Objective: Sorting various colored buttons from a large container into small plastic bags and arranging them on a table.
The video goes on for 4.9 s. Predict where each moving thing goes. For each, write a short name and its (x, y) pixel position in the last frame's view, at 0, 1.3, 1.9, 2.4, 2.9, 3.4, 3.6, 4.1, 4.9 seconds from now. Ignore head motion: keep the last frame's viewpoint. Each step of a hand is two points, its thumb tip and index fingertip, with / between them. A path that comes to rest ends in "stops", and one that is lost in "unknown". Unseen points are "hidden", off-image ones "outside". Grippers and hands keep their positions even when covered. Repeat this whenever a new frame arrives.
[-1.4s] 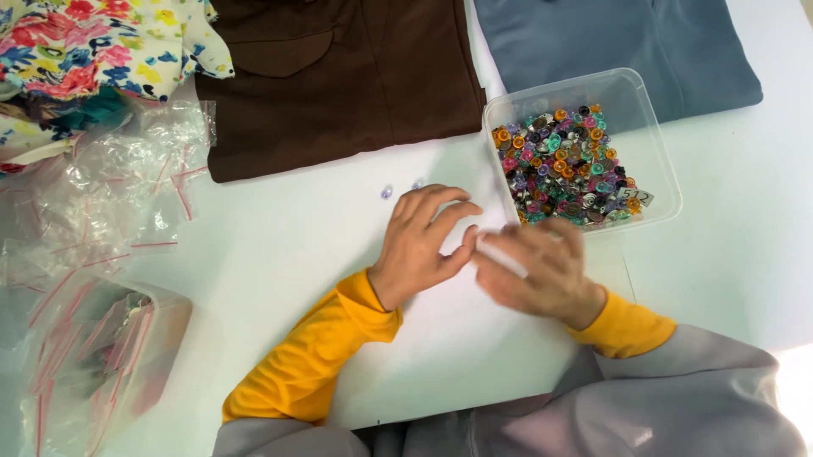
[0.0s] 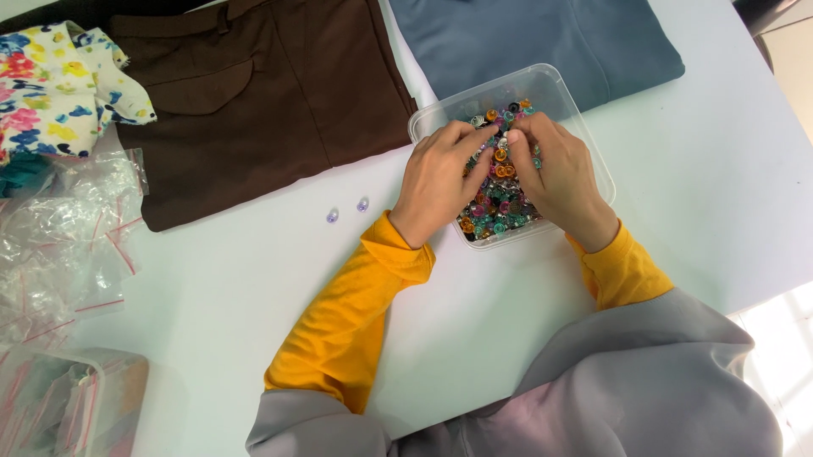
left hand: (490, 151)/(496, 132) (271, 252)/(267, 239) (267, 253)/(263, 241) (307, 241)/(296, 226) (298, 240)/(289, 227) (295, 237)/(283, 227) (296, 241)/(275, 223) (426, 245)/(423, 218) (471, 165)/(477, 152)
right hand: (512, 134)/(512, 139) (288, 242)/(284, 233) (322, 230)/(319, 221) (336, 223)/(326, 204) (352, 216)/(341, 203) (353, 218)/(341, 202) (349, 222)/(339, 205) (451, 223)/(436, 204) (497, 178)/(491, 141)

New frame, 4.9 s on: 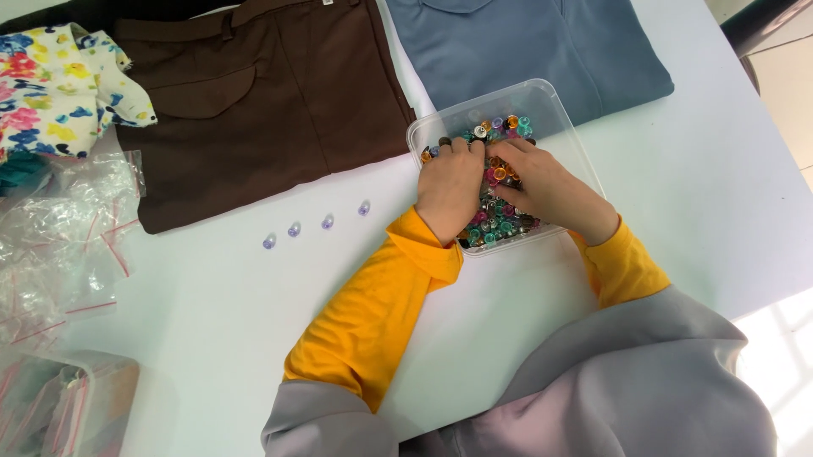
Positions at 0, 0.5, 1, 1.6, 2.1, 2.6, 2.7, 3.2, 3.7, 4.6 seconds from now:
light purple button: hidden hidden hidden hidden hidden hidden hidden (444, 151) (334, 262) (317, 256)
light purple button: hidden hidden hidden hidden hidden hidden hidden hidden (375, 269) (352, 242)
left hand: (464, 176)/(471, 163) (481, 155)/(484, 139) (480, 151)/(490, 133) (479, 155)/(493, 137) (463, 144)/(486, 123) (480, 148)/(489, 127) (482, 150)/(490, 130) (459, 152)/(458, 124) (340, 264)/(337, 260) (328, 262)/(321, 247)
right hand: (490, 190)/(484, 154) (500, 162)/(491, 141) (506, 158)/(492, 137) (509, 150)/(498, 148) (487, 180)/(477, 170) (491, 172)/(493, 164) (505, 164)/(504, 163) (496, 193)/(498, 181) (373, 275)/(365, 265) (353, 246)/(349, 236)

